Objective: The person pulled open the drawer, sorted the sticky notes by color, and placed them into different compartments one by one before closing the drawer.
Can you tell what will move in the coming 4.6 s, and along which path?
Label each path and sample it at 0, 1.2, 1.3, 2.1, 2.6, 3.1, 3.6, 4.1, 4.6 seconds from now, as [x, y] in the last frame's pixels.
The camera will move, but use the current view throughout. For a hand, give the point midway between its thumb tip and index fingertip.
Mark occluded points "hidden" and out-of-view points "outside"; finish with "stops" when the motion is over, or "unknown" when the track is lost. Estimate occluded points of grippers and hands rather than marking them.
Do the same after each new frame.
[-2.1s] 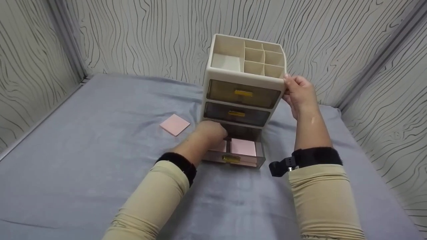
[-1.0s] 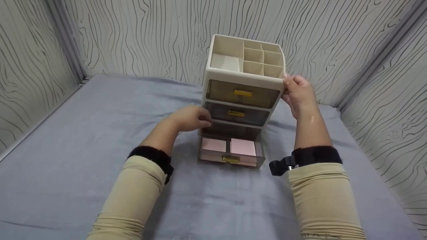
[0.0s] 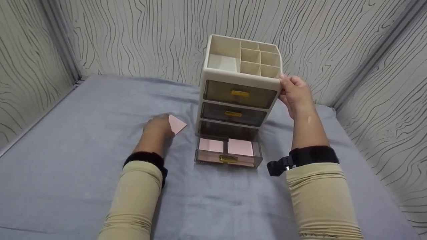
pink sticky note pad: [175, 124] [179, 124] [179, 124] [180, 125] [179, 130] [179, 127] [202, 126] [215, 137] [215, 144]
left hand: [175, 132] [178, 131] [177, 129] [178, 122] [180, 123] [182, 122] [203, 121] [218, 131] [219, 141]

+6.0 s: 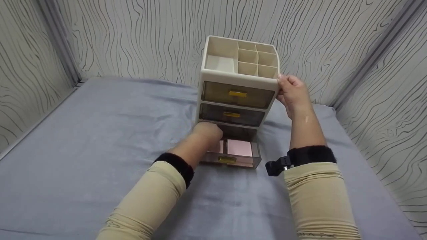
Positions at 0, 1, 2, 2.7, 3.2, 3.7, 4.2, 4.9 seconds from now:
translucent drawer with yellow handle: [227, 154] [227, 154] [227, 155] [227, 150] [227, 144] [226, 137] [226, 134] hidden
left hand: [218, 149] [225, 146] [236, 166] [236, 159] [235, 151] [236, 144] [236, 139] unknown

